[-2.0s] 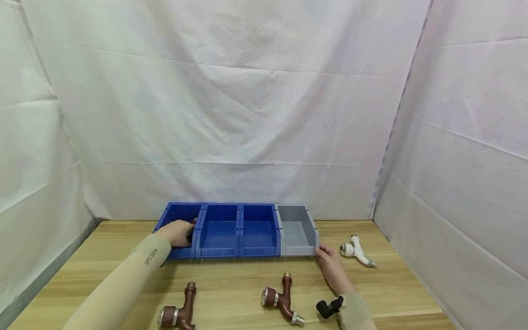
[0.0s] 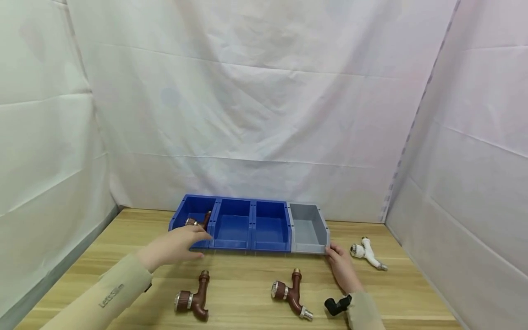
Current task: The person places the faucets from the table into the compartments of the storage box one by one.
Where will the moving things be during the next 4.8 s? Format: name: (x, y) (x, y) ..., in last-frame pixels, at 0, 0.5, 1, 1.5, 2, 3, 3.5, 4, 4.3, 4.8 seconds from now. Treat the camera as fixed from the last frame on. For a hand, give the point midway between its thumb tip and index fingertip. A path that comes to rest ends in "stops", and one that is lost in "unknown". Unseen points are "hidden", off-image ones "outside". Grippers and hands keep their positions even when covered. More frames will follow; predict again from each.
left hand: (207, 251) (212, 278) (208, 303) (200, 317) (203, 320) stops

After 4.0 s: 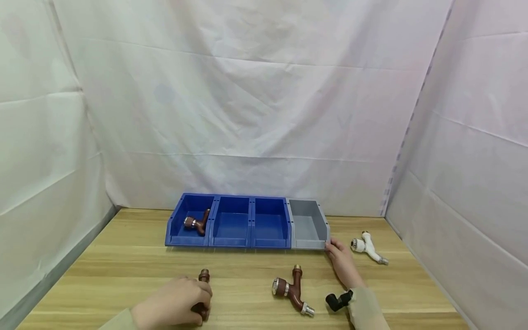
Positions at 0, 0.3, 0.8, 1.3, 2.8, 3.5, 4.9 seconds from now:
brown faucet with silver-trimmed knob: (200, 299) (200, 299) (200, 299) (200, 299) (202, 290) (203, 288) (211, 281)
left hand: (203, 321) (203, 323) (202, 322) (203, 322) (204, 313) (205, 313) (212, 306)

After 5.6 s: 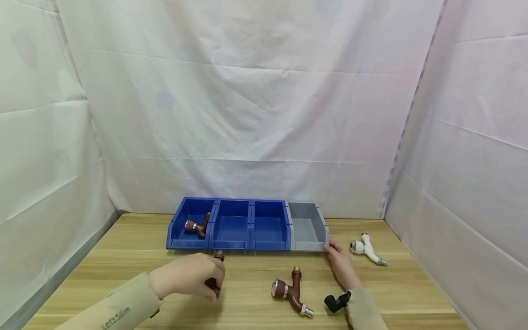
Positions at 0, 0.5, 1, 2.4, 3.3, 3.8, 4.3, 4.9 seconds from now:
brown faucet with silver-trimmed knob: (213, 277) (214, 272) (216, 267) (220, 257) (225, 250) (226, 245) (228, 242) (229, 238)
left hand: (215, 300) (217, 295) (220, 291) (223, 279) (230, 271) (231, 265) (232, 263) (233, 258)

